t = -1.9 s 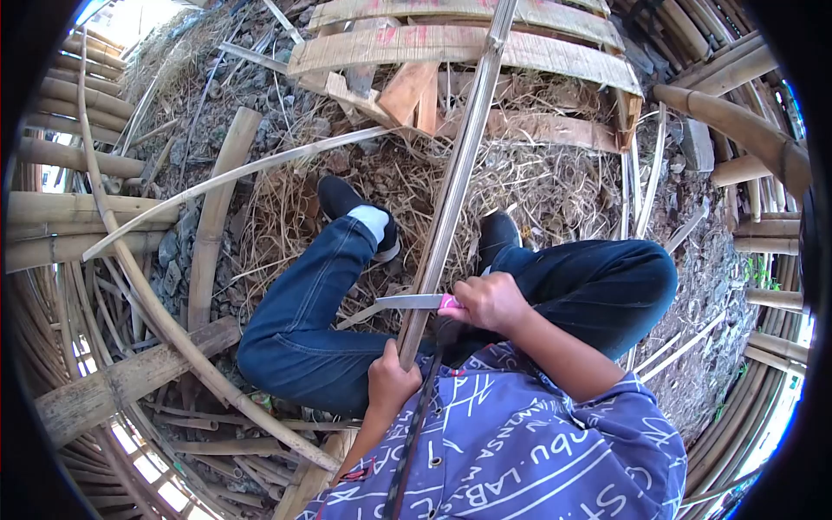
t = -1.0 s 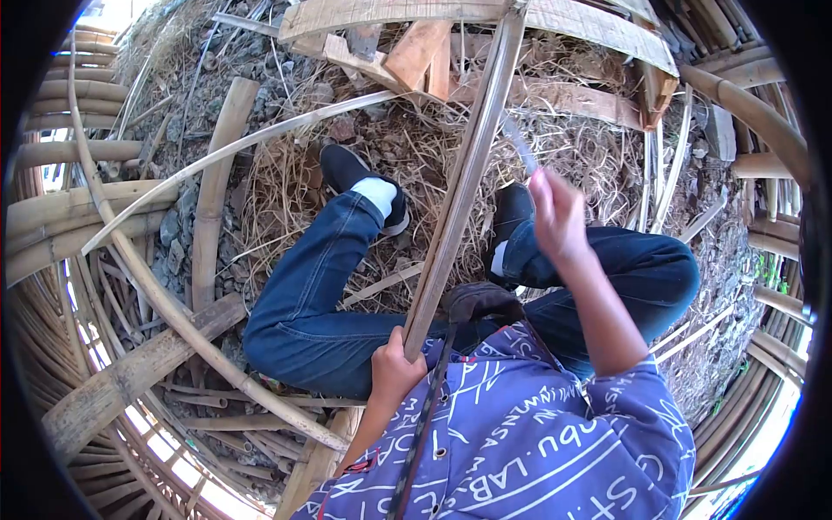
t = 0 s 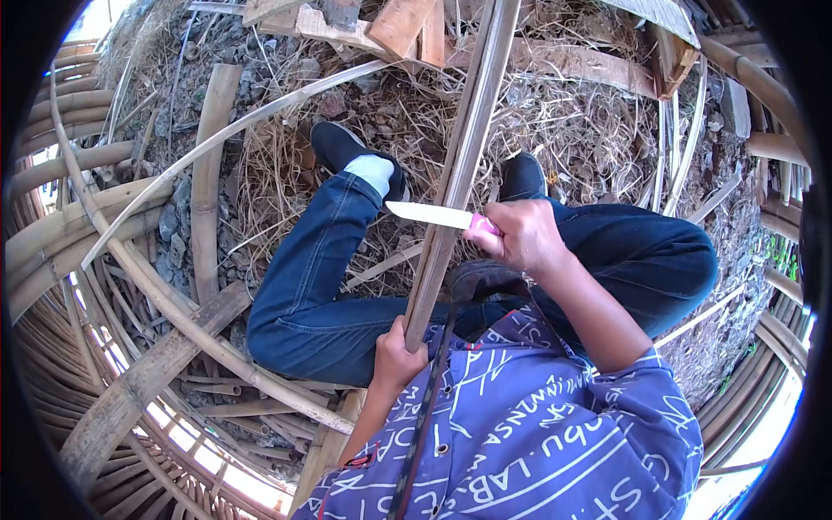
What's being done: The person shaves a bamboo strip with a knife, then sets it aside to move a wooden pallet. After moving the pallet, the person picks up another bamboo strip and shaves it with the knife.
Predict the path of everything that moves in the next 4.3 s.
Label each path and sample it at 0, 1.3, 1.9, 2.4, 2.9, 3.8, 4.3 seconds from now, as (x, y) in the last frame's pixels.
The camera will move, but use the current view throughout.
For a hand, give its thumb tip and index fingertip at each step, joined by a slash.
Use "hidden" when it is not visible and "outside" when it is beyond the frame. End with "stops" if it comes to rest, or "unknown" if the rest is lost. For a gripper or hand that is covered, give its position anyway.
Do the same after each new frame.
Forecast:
long split bamboo strip: (462, 166) (481, 137) (443, 209) (446, 192) (452, 182) (494, 124) (461, 205)
knife with pink handle: (455, 218) (611, 96) (506, 136) (522, 131) (481, 160) (508, 149) (511, 144)
left hand: (419, 335)/(413, 324) (418, 339)/(408, 318) (422, 344)/(410, 328) (428, 333)/(415, 320) (414, 330)/(402, 320) (409, 341)/(396, 318) (362, 337)/(358, 335)
right hand: (465, 230)/(502, 228) (620, 118)/(628, 133) (514, 163)/(535, 171) (526, 153)/(551, 171) (482, 185)/(514, 197) (519, 169)/(539, 182) (454, 168)/(468, 172)

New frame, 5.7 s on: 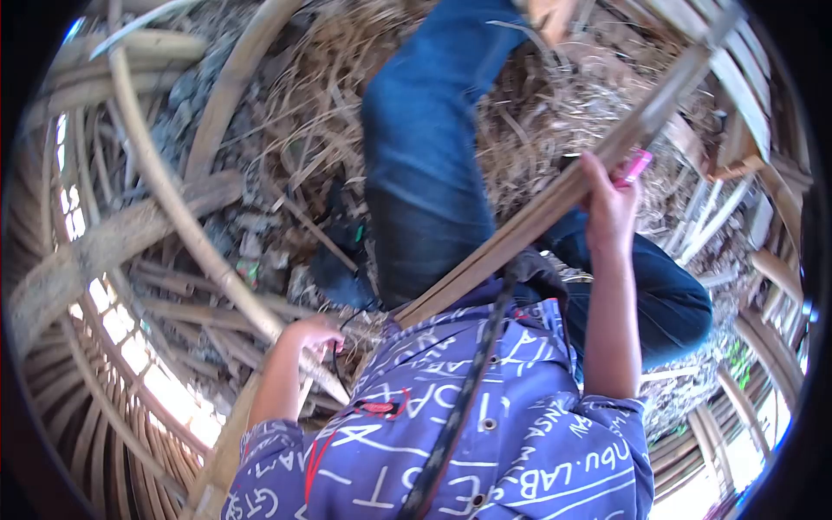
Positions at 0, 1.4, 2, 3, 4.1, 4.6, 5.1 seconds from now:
long split bamboo strip: (572, 185) (579, 145) (550, 175) (573, 160) (585, 153) (583, 160) (590, 159)
knife with pink handle: (640, 159) (589, 148) (630, 134) (602, 139) (581, 167) (607, 135) (557, 181)
left hand: (344, 337)/(340, 342) (534, 215)/(530, 186) (334, 187)/(345, 168) (364, 235)/(363, 212) (571, 202)/(560, 201) (566, 202)/(559, 211) (558, 215)/(540, 234)
right hand: (584, 151)/(590, 159) (595, 170)/(603, 194) (561, 150)/(586, 168) (601, 166)/(590, 183) (592, 196)/(598, 213) (616, 155)/(632, 179) (568, 205)/(593, 225)

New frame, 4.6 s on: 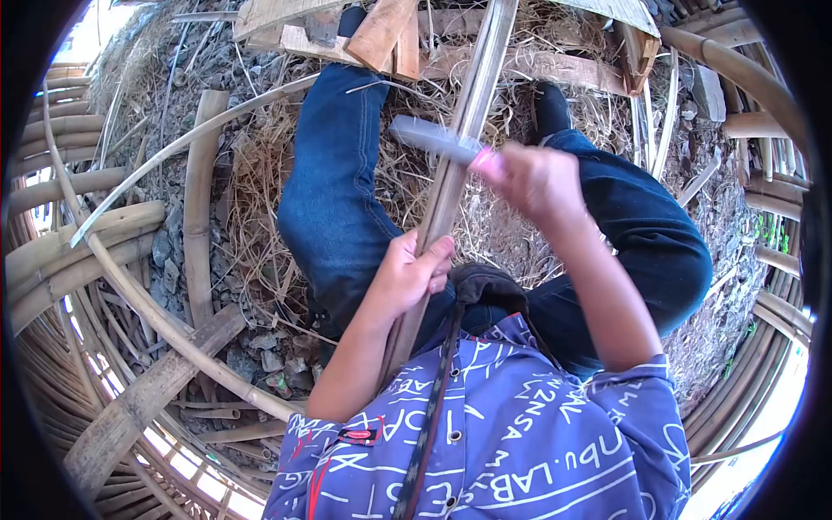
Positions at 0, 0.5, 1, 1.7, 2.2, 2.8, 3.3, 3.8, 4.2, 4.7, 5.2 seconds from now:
long split bamboo strip: (447, 188) (453, 183) (457, 190) (457, 158) (459, 169) (454, 177) (446, 174) (430, 172) (425, 174) (435, 165) (431, 163)
knife with pink handle: (460, 149) (428, 223) (482, 116) (434, 173) (429, 189) (542, 43) (424, 216) (434, 140) (433, 135) (427, 184) (526, 50)
left hand: (449, 235)/(449, 245) (447, 250)/(440, 274) (453, 257)/(440, 285) (433, 251)/(420, 278) (448, 238)/(443, 256) (428, 268)/(423, 297) (424, 238)/(421, 274) (427, 238)/(414, 268) (424, 234)/(412, 264) (423, 239)/(414, 272) (416, 248)/(408, 279)
right hand: (474, 164)/(512, 170) (447, 238)/(489, 238) (491, 138)/(533, 141) (458, 191)/(499, 198) (443, 204)/(484, 202) (557, 62)/(582, 90) (441, 227)/(479, 229) (447, 155)/(494, 147) (451, 139)/(492, 135) (443, 200)/(483, 189) (531, 66)/(555, 94)

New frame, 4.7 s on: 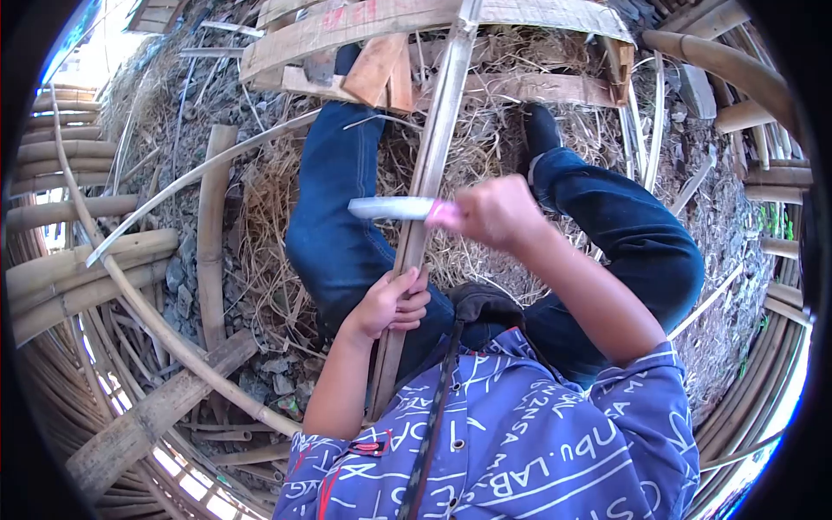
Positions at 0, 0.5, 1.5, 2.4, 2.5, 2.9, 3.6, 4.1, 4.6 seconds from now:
long split bamboo strip: (422, 192) (419, 191) (438, 152) (455, 152) (449, 164) (446, 164) (445, 178) (461, 160) (460, 152)
knife with pink handle: (416, 209) (500, 77) (513, 83) (520, 88) (470, 148) (479, 122) (467, 156) (443, 178) (566, 80)
left hand: (414, 260)/(408, 290) (409, 268)/(402, 297) (413, 265)/(406, 296) (420, 265)/(415, 295) (424, 257)/(419, 286) (422, 260)/(415, 291) (432, 267)/(425, 291) (436, 276)/(426, 299) (421, 310)/(415, 327)
right hand: (430, 223)/(469, 211) (505, 92)/(532, 115) (520, 94)/(547, 115) (533, 99)/(563, 123) (488, 158)/(518, 166) (493, 133)/(525, 153) (481, 171)/(514, 182) (459, 193)/(508, 188) (574, 91)/(593, 120)

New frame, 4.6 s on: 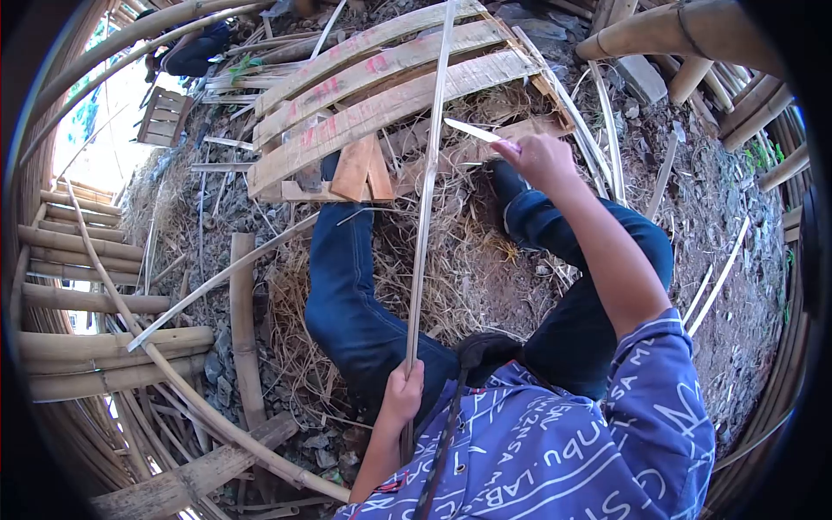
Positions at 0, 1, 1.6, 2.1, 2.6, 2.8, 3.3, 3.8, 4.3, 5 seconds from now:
long split bamboo strip: (424, 224) (412, 226) (409, 237) (397, 248) (405, 243) (400, 247) (403, 258) (418, 264) (434, 254) (449, 238)
knife with pink handle: (486, 136) (478, 131) (443, 215) (402, 271) (404, 288) (396, 292) (415, 258) (424, 234) (448, 189) (435, 278)
left hand: (420, 357)/(419, 372) (407, 363)/(405, 378) (403, 323)/(415, 346) (400, 321)/(405, 340) (406, 321)/(408, 342) (410, 326)/(407, 346) (413, 333)/(413, 344) (417, 354)/(421, 358) (422, 383)/(426, 385) (459, 346)/(455, 320)
right hand: (492, 144)/(523, 159) (484, 137)/(509, 152) (451, 227)/(464, 231) (412, 279)/(440, 281) (412, 286)/(445, 281) (409, 292)/(442, 284) (414, 278)/(425, 284) (418, 256)/(431, 278) (442, 211)/(452, 234) (452, 287)/(470, 296)

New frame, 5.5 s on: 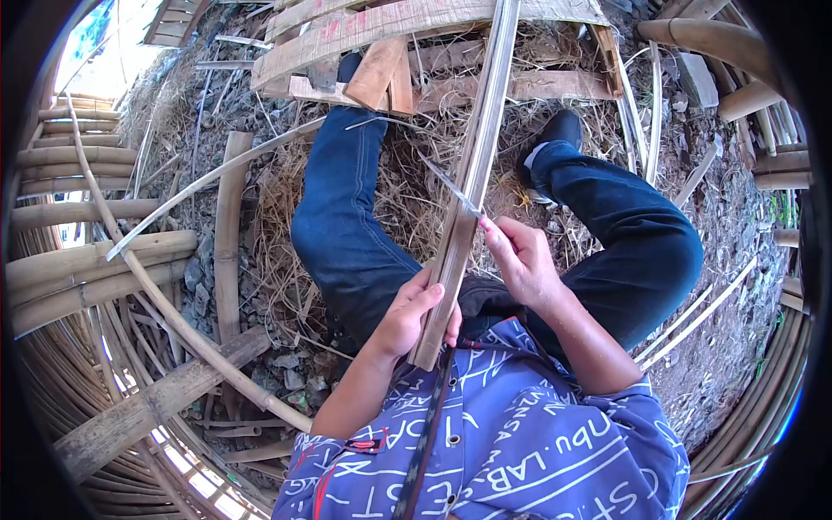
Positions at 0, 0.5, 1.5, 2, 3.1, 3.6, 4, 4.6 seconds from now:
long split bamboo strip: (474, 175) (465, 163) (467, 173) (463, 180) (447, 198) (447, 200) (437, 215) (436, 224)
knife with pink handle: (468, 204) (485, 239) (509, 237) (510, 199) (439, 274) (448, 226) (439, 291) (445, 226)
left hand: (438, 277)/(460, 260) (449, 236)/(469, 217) (446, 224)/(493, 222) (461, 273)/(471, 263) (466, 311)/(469, 322) (463, 330)/(464, 344) (448, 333)/(453, 348) (445, 337)/(452, 348)
right hand: (483, 228)/(493, 245) (502, 263)/(506, 277) (506, 272)/(503, 291) (473, 248)/(501, 252) (457, 288)/(493, 289) (470, 239)/(506, 233) (460, 296)/(500, 289) (461, 239)/(502, 229)

